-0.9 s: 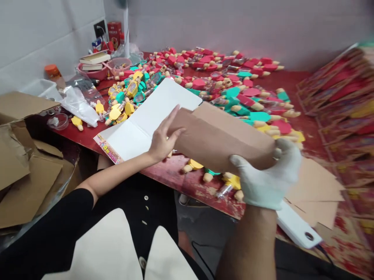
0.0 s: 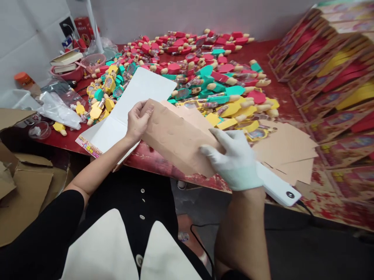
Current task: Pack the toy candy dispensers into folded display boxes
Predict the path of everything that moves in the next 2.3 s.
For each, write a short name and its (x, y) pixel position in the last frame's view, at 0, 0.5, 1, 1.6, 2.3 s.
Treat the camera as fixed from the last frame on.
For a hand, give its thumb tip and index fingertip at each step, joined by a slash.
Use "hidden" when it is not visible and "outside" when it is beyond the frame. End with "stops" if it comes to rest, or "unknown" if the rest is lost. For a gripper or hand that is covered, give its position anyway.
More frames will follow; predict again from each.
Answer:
brown cardboard insert: (178, 140) (163, 138) (147, 120) (123, 142) (132, 138)
white display box with tall lid: (126, 110) (124, 110) (104, 104) (128, 99) (128, 99)
left hand: (155, 105)/(152, 103) (119, 166)/(121, 145) (135, 190)/(127, 185) (107, 145)/(90, 129) (105, 120)/(107, 114)
right hand: (200, 143)/(208, 131) (180, 146)/(182, 142) (169, 142)/(172, 138) (141, 143)/(146, 138) (132, 153)/(165, 132)

